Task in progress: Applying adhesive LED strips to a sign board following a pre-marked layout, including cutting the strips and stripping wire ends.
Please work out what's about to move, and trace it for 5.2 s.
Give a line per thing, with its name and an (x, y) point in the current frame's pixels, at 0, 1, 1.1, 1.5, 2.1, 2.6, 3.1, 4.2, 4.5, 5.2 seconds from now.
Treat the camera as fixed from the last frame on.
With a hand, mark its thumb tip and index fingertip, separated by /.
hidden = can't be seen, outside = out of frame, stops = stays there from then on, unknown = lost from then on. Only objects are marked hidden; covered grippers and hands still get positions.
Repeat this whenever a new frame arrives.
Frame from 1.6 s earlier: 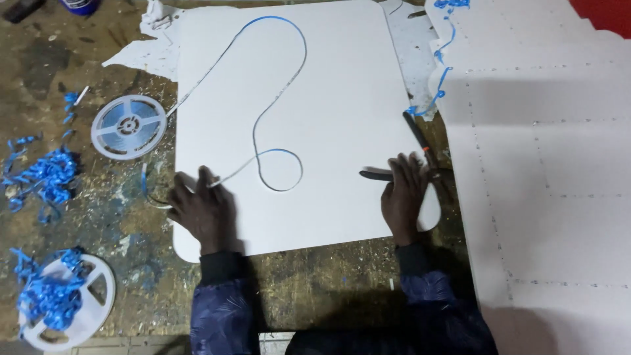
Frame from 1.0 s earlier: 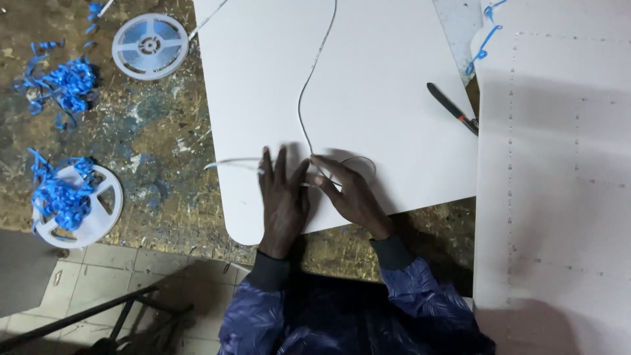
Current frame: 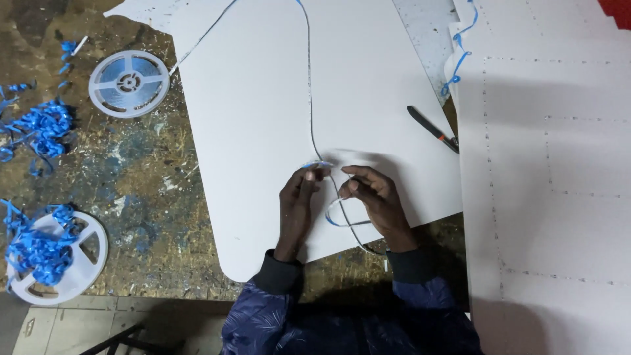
LED strip with blue backing: (321, 162) (334, 172) (333, 170) (333, 171) (334, 172) (330, 173) (331, 189) (330, 176) (328, 168) (332, 171)
left hand: (312, 173)/(324, 169) (361, 188)/(363, 183) (365, 191)/(367, 184) (364, 188)/(366, 189) (360, 195)/(362, 192) (343, 193)/(348, 189) (269, 169)/(269, 167) (284, 179)/(285, 179) (288, 180)/(290, 181) (295, 176)/(296, 175)
right hand: (350, 185)/(344, 171) (373, 181)/(367, 168) (367, 185)/(365, 174) (367, 187)/(368, 185) (363, 199)/(365, 197) (352, 210)/(353, 208) (409, 192)/(412, 188) (383, 163)/(386, 159) (368, 167)/(369, 162) (366, 170)/(369, 163)

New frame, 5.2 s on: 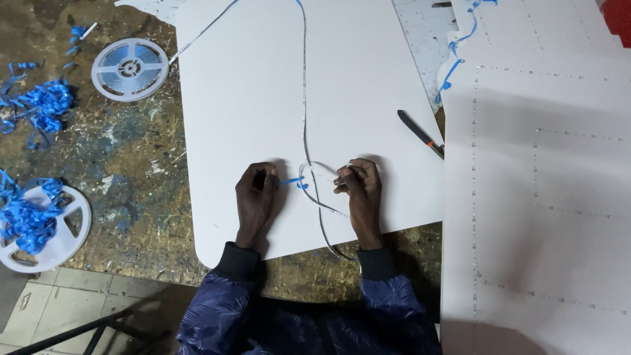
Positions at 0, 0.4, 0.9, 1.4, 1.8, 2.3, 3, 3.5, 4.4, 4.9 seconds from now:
LED strip with blue backing: (311, 168) (310, 173) (288, 155) (283, 207) (366, 159) (376, 157) (361, 190) (374, 181) (308, 206) (307, 209)
white rounded sign board: (306, 112) (306, 112) (306, 112) (306, 112) (306, 112) (306, 112) (306, 112) (297, 126) (287, 128) (287, 128)
left hand: (273, 169)/(275, 169) (263, 159)/(263, 158) (208, 146)/(207, 143) (307, 219)/(272, 181) (382, 220)/(386, 211) (394, 246)/(407, 228) (298, 226)/(294, 191) (205, 183)/(181, 165) (198, 220)/(198, 217) (206, 227)/(206, 223)
right hand: (345, 169)/(350, 162) (349, 169)/(356, 160) (467, 156)/(485, 158) (394, 158)/(401, 151) (464, 151)/(486, 149) (418, 154)/(435, 144) (306, 190)/(298, 168) (312, 197)/(305, 187) (239, 231)/(220, 215) (237, 232)/(221, 219)

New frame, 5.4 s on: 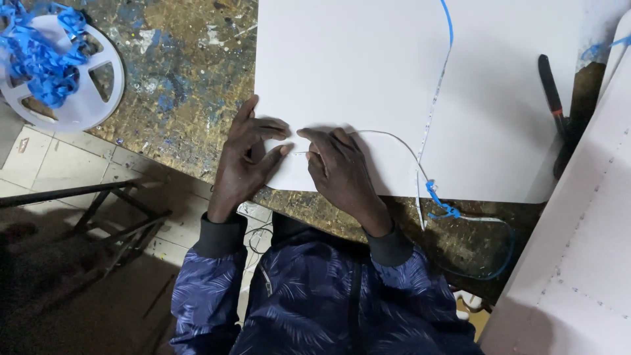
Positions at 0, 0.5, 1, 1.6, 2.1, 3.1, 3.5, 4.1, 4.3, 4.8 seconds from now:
LED strip with blue backing: (410, 151) (415, 150) (347, 155) (345, 156) (345, 157) (349, 159) (348, 157) (362, 155) (362, 156) (365, 150)
left hand: (291, 147)/(286, 138) (297, 149)/(289, 143) (297, 150)/(290, 145) (296, 147)/(292, 143) (325, 167)/(325, 151) (337, 183)/(315, 155) (337, 182)/(317, 154) (370, 200)/(353, 158) (365, 192)/(353, 157) (346, 180)/(337, 143)
right hand: (311, 153)/(298, 134) (321, 154)/(321, 146) (357, 160)/(361, 167) (356, 156)/(364, 164) (356, 156)/(366, 163) (358, 160)/(365, 167) (358, 156)/(366, 165) (356, 156)/(367, 163) (360, 155)/(365, 161) (381, 152)/(381, 121)

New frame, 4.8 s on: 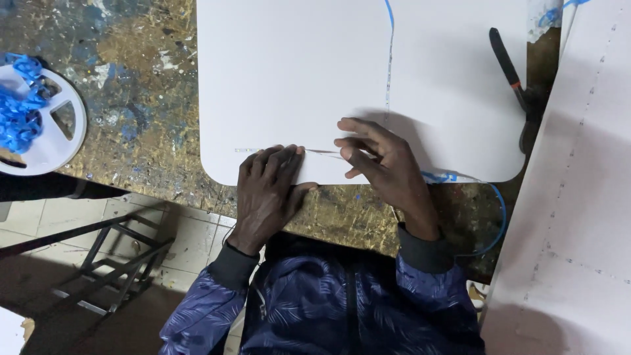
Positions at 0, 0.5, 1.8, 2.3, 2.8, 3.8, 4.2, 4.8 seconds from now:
LED strip with blue backing: (330, 154) (355, 154) (385, 162) (323, 145) (298, 131) (325, 132) (327, 126) (310, 131)
white rounded sign board: (361, 35) (361, 35) (358, 23) (342, 6) (331, 10) (323, 25) stops
left hand: (319, 186)/(303, 151) (313, 187)/(299, 150) (335, 192)/(323, 145) (296, 166)/(258, 121) (292, 161)/(252, 118) (275, 142)/(251, 120) stops
right hand: (342, 153)/(340, 122) (406, 122)/(400, 111) (471, 144)/(503, 133) (385, 169)/(404, 144) (304, 143)/(307, 140) (381, 123)/(391, 102) (346, 130)/(342, 128) (319, 141)/(322, 132)

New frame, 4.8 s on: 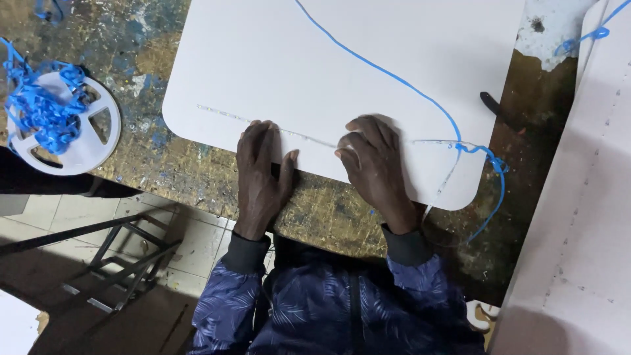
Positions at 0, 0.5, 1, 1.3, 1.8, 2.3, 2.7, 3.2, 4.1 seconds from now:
LED strip with blue backing: (330, 145) (342, 149) (345, 150) (345, 150) (347, 152) (356, 153) (399, 164) (403, 168) (445, 176)
left hand: (296, 152)/(275, 129) (294, 151)/(276, 127) (293, 150)/(278, 128) (293, 150)/(278, 127) (294, 153)/(288, 132) (365, 184)/(352, 152) (368, 185)/(353, 149) (385, 198)/(368, 154) (416, 203)/(418, 169)
right hand: (338, 155)/(341, 146) (357, 159)/(352, 151) (357, 160)/(356, 155) (355, 159)/(355, 155) (356, 161)/(355, 157) (364, 159)/(365, 155) (437, 171)/(435, 170) (439, 176)/(436, 175) (498, 177)/(495, 182)

